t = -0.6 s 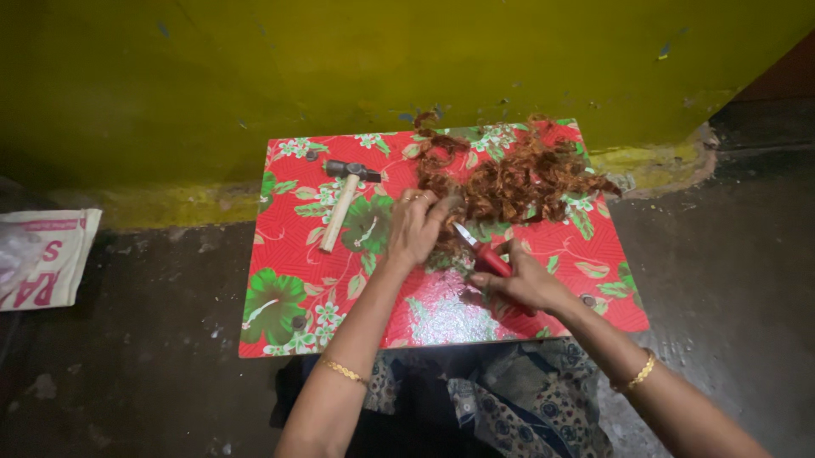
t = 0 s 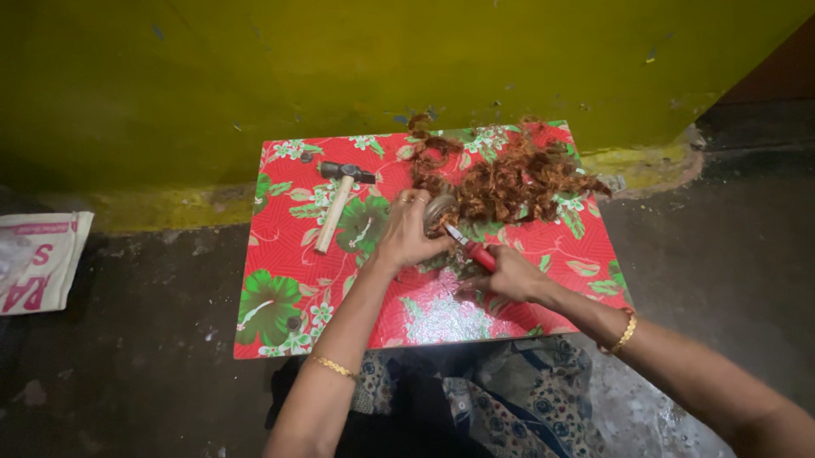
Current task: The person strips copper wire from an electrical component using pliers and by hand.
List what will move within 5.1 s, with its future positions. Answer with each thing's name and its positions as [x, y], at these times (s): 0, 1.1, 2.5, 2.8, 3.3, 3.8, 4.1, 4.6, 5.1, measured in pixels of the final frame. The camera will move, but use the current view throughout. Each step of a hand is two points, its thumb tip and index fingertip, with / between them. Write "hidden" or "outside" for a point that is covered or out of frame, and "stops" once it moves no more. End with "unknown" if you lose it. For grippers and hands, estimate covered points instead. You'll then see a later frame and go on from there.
left hand: [449, 244]/[428, 199] [448, 241]/[430, 201] [442, 237]/[431, 181] [442, 237]/[427, 187] [445, 240]/[427, 189] [444, 241]/[435, 189] [447, 243]/[438, 192] [439, 244]/[427, 192] [441, 245]/[430, 192]
right hand: [463, 288]/[468, 265] [501, 295]/[486, 287] [471, 289]/[473, 291] [511, 277]/[515, 256] [496, 287]/[485, 277] [502, 276]/[513, 269] [507, 256]/[507, 255] [475, 282]/[472, 262] [469, 279]/[468, 278]

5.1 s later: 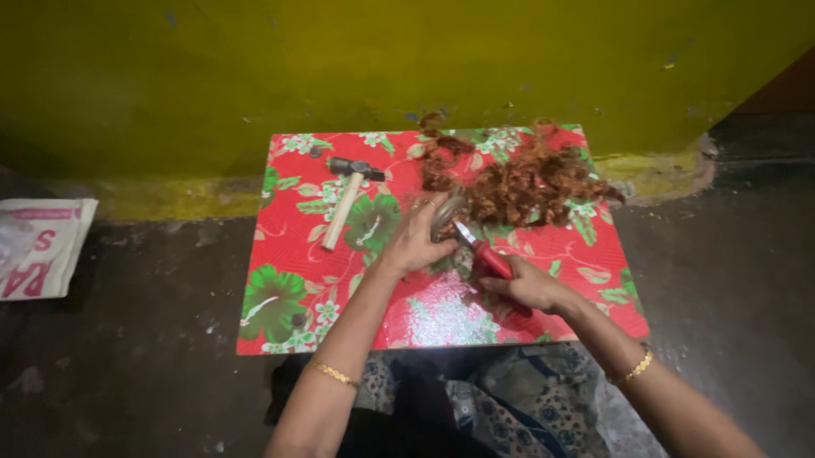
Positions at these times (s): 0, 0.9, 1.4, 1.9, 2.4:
right hand: [481, 282]/[479, 281] [472, 286]/[479, 281] [502, 288]/[500, 263] [510, 295]/[501, 288] [510, 294]/[501, 292]

